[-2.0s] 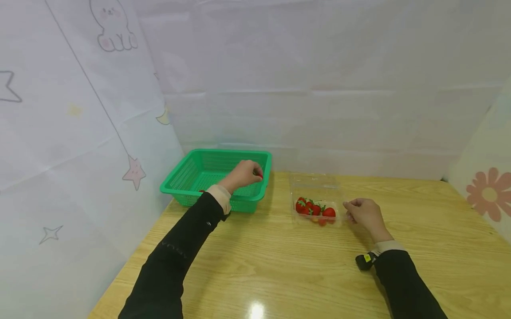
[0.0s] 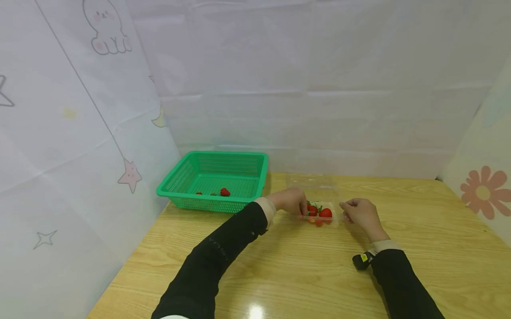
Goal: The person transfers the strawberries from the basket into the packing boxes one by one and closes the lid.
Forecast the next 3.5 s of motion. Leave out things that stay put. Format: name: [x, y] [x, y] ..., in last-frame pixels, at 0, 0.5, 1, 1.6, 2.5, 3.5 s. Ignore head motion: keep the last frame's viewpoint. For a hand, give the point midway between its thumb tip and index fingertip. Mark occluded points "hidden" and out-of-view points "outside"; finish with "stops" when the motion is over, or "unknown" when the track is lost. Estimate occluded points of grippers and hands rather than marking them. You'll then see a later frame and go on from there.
left hand: [309, 218] [310, 220] [308, 220] [311, 216] [289, 191] [238, 177]

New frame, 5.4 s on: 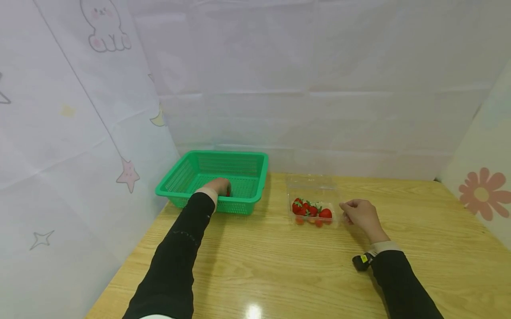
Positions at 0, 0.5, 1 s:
red strawberry: [228, 190] [229, 188] [236, 177]
left hand: [235, 196] [236, 190] [244, 180]

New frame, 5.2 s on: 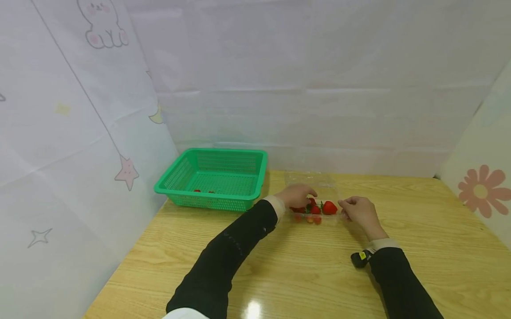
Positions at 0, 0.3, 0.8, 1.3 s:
left hand: [321, 200] [314, 195] [291, 180] [254, 172]

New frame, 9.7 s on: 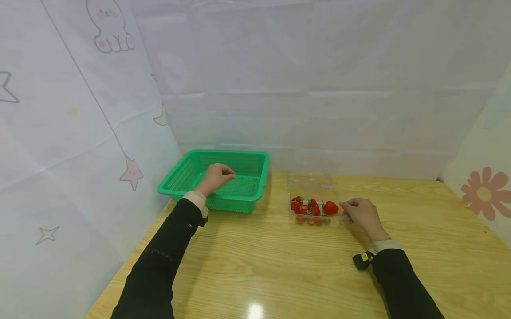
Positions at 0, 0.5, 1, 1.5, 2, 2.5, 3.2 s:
small strawberry with green leaves: [212, 193] [212, 193] hidden hidden hidden [218, 181] [253, 166]
left hand: [240, 176] [225, 188] [222, 191] [222, 193] [223, 193] [226, 180] [267, 171]

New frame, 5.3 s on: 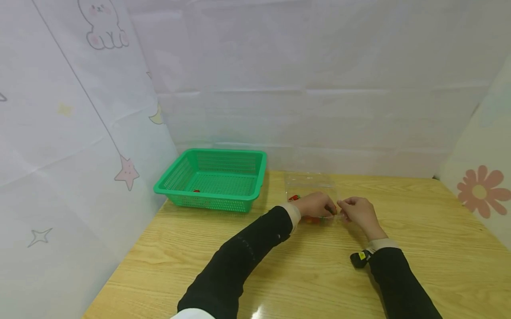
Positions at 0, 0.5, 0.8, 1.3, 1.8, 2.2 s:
left hand: [341, 217] [341, 219] [340, 220] [343, 216] [331, 202] [287, 174]

